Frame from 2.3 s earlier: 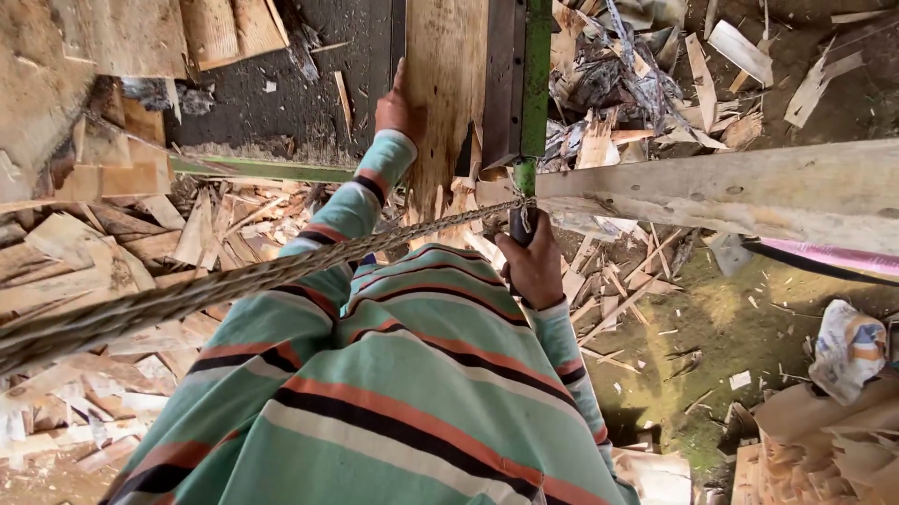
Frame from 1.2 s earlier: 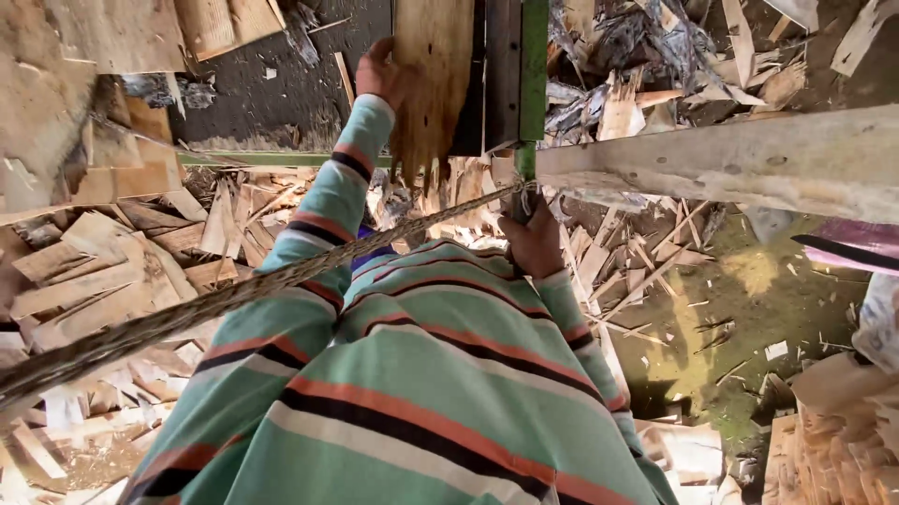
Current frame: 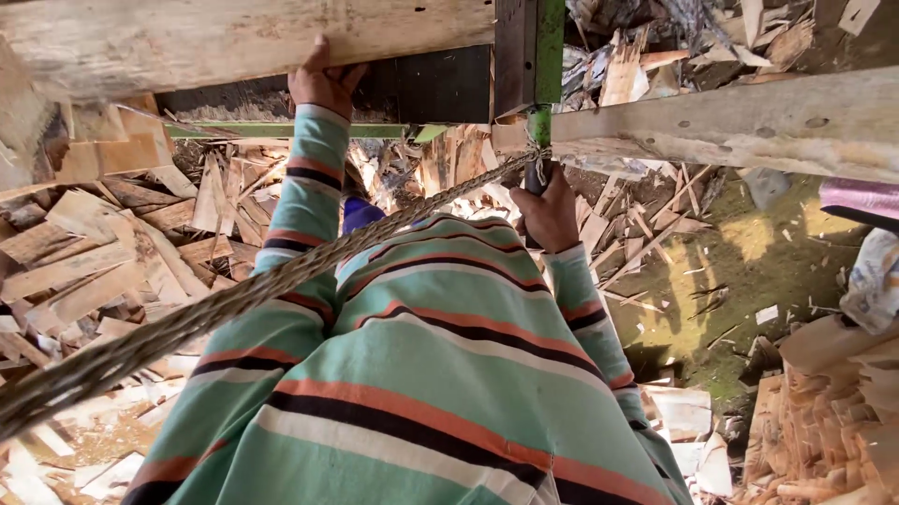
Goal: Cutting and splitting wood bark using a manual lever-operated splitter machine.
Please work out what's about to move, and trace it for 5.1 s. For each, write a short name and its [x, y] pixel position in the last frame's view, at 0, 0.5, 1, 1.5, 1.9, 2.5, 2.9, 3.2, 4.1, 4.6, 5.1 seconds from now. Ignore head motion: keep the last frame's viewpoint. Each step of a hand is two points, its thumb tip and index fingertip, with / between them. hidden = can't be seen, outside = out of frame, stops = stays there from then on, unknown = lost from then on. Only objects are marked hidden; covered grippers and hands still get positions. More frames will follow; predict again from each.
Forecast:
green cutter lever with blade and black handle: [539, 77] [617, 68] [530, 66] [552, 63] [553, 62] outside [557, 64] [547, 84] [589, 81] [561, 76] outside
pale wood veneer strip: [260, 39] [278, 28] [255, 16] [354, 88] [349, 85] [290, 83] [350, 108] [298, 48] [291, 4] [277, 22] [279, 28]
left hand: [319, 35]/[326, 28] [322, 18]/[321, 16] [315, 14]/[304, 9] [330, 135]/[292, 117] [356, 197]/[354, 184] [331, 229]/[322, 203] [239, 214]/[238, 191] [108, 86]/[113, 50] outside [142, 37]/[153, 40] [274, 219]/[262, 200]
right hand: [516, 188]/[532, 170] [585, 180]/[605, 159] [502, 182]/[513, 178] [526, 186]/[541, 189] [530, 191]/[540, 188] [520, 211]/[525, 203] [537, 197]/[549, 177] [534, 189]/[559, 155] [569, 191]/[595, 167] [540, 185]/[572, 163] [534, 171]/[573, 149]

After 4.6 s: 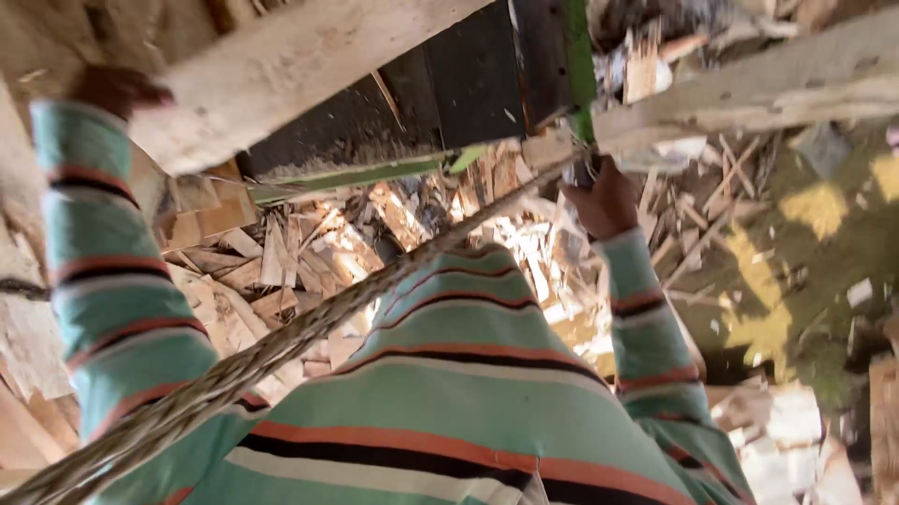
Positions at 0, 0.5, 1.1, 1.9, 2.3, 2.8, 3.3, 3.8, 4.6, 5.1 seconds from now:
green cutter lever with blade and black handle: [573, 77] outside outside outside outside outside outside [549, 9] [555, 54] [565, 23]
wide wood veneer sheet with bark patch: [153, 75] [153, 75] [153, 75] [153, 75] [150, 55] [118, 30] [186, 62] [245, 2] [273, 48] [243, 7]
left hand: [189, 98]/[198, 99] [314, 247]/[302, 230] outside [178, 236]/[130, 230] [194, 116]/[218, 126] [198, 89]/[196, 100] [308, 129]/[314, 108] [277, 126]/[200, 100] [380, 123]/[342, 70] [329, 86]/[318, 48]
right hand: [564, 184]/[594, 159] [557, 171]/[593, 145] [565, 187]/[599, 175] [549, 202]/[583, 192] [553, 201]/[590, 188] [559, 206]/[595, 190] [553, 207]/[592, 186] [567, 202]/[599, 173] [559, 198]/[596, 165] [565, 200]/[597, 163]

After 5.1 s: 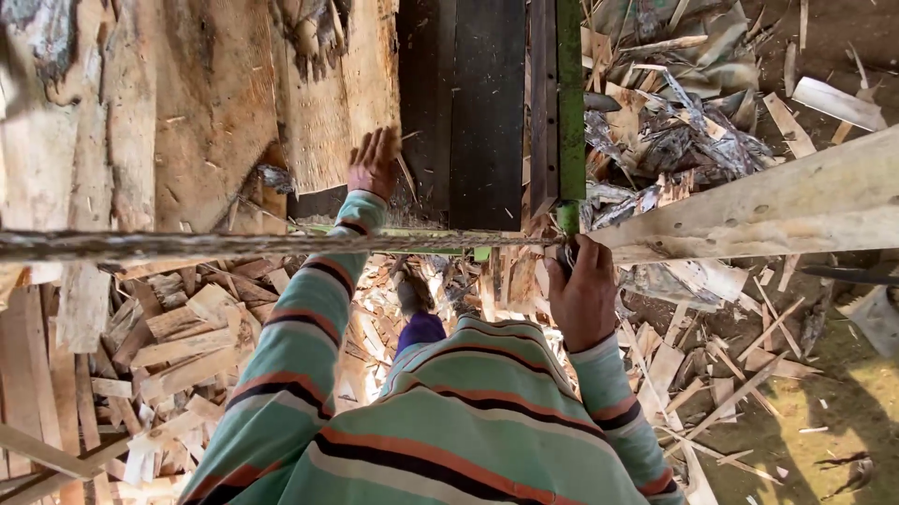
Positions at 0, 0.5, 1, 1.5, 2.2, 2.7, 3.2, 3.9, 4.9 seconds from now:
green cutter lever with blade and black handle: [565, 126] [557, 109] [561, 98] [556, 111] [554, 128] [567, 146] [567, 146] [564, 162] [549, 151]
wide wood veneer sheet with bark patch: [337, 91] [281, 28] [319, 11] [364, 61] [418, 121] [439, 155] [460, 202] [460, 165] [489, 160]
left hand: [387, 153]/[384, 125] outside [274, 16]/[279, 21] unknown
right hand: [549, 261]/[578, 233] [544, 264]/[574, 239] [541, 259]/[570, 234] [543, 260]/[572, 232] [547, 261]/[569, 239] [502, 250]/[475, 248] [520, 289]/[510, 264] [594, 273]/[565, 268] [539, 285]/[549, 276]

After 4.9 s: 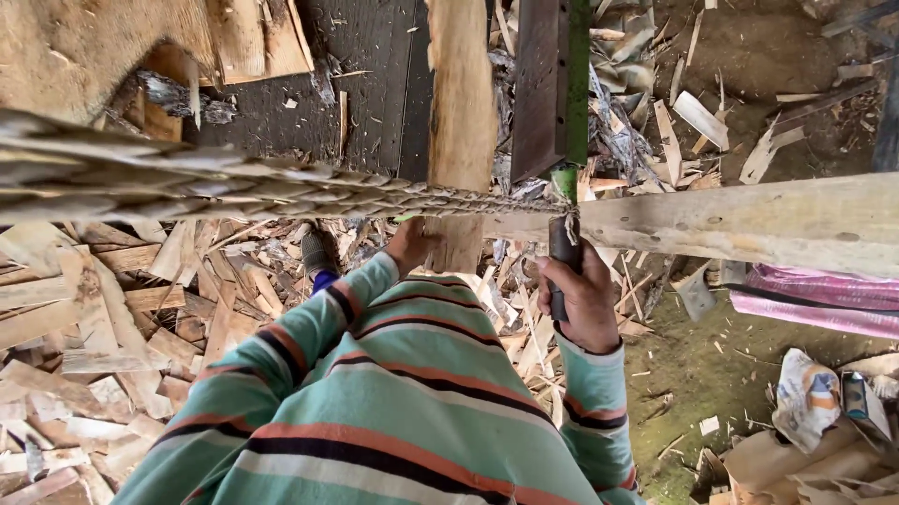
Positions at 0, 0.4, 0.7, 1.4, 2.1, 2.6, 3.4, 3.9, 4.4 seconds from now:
green cutter lever with blade and black handle: [562, 119] [544, 117] [541, 129] [549, 125] [561, 118] [549, 130] [541, 120] [545, 111] [549, 129]
wide wood veneer sheet with bark patch: [461, 119] [472, 114] [473, 120] [466, 121] [473, 114] [474, 113] [417, 72] [427, 18] [432, 111]
left hand: [441, 240]/[436, 215] [442, 228]/[438, 204] [442, 187]/[447, 175] [451, 192]/[434, 164] [453, 189]/[435, 159] [459, 154]/[441, 125] [422, 183]/[390, 132] [403, 149]/[401, 118] [394, 225]/[391, 202]
right hand: [545, 259]/[551, 250] [514, 243]/[524, 246] [508, 256]/[523, 249] [530, 258]/[541, 248] [534, 259]/[546, 239] [519, 253]/[538, 232] [512, 261]/[531, 254] [513, 271]/[532, 262] [520, 271]/[537, 260]

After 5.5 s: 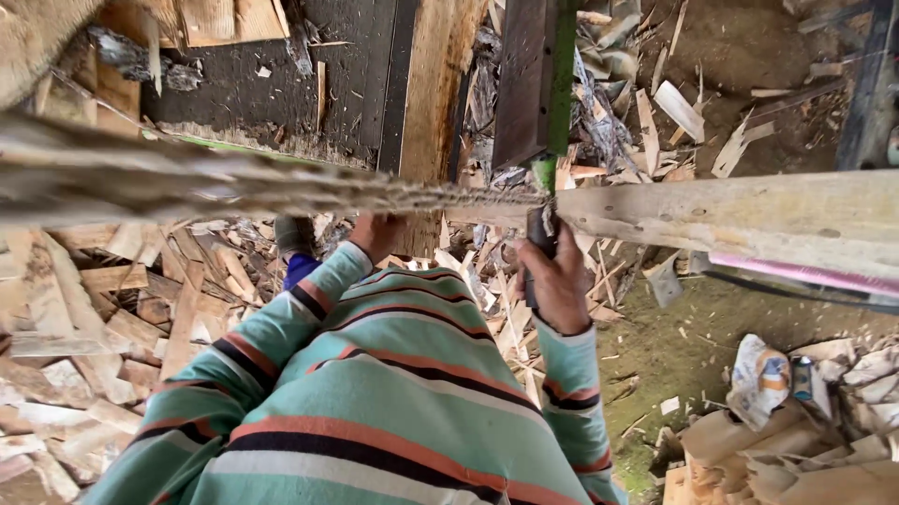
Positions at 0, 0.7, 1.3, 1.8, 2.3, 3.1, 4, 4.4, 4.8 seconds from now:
green cutter lever with blade and black handle: [545, 112] [502, 117] [515, 111] [496, 119] [541, 88] [549, 98] [545, 109] [536, 82] [537, 78]
wide wood veneer sheet with bark patch: [435, 105] [440, 110] [451, 88] [451, 84] [423, 53] [368, 87] [233, 56] [237, 66] [248, 47]
left hand: [408, 221]/[405, 194] [409, 206]/[404, 172] [430, 128]/[427, 96] [420, 116]/[420, 92] [396, 178]/[365, 128] [312, 186]/[315, 156] [245, 152]/[246, 130] [284, 59]/[307, 57] [306, 11]/[317, 13]
right hand: [521, 241]/[528, 223] [470, 239]/[484, 226] [485, 225]/[506, 213] [459, 230]/[476, 221] [499, 242]/[522, 240] [504, 245]/[528, 234] [505, 240]/[521, 229] [505, 236]/[521, 229] [504, 241]/[519, 237]

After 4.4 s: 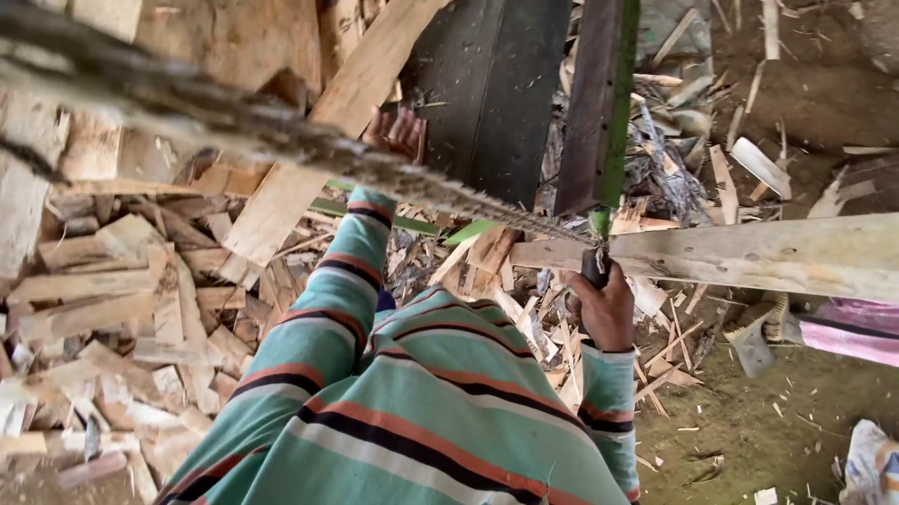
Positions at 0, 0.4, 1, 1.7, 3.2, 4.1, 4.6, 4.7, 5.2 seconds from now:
green cutter lever with blade and black handle: [604, 133] [604, 130] [611, 128] [617, 134] [615, 146] [586, 152] [582, 158] [590, 158] [579, 164]
wide wood veneer sheet with bark patch: [337, 119] [347, 104] [375, 75] [460, 118] [517, 149] [526, 157] [523, 146] [525, 148] [517, 152]
left hand: [376, 113]/[394, 112] [397, 75]/[405, 76] [309, 203]/[273, 159] [403, 186]/[409, 175] [478, 255]/[483, 250] [500, 260]/[493, 233] [509, 206]/[496, 179] [509, 197]/[498, 174] [504, 184]/[490, 170]
right hand: [570, 273]/[585, 268] [568, 278]/[582, 276] [569, 271]/[579, 264] [570, 278]/[580, 270] [585, 282]/[589, 264] [547, 284]/[561, 269] [548, 283]/[570, 268] [552, 282]/[576, 263] [548, 276]/[569, 259]

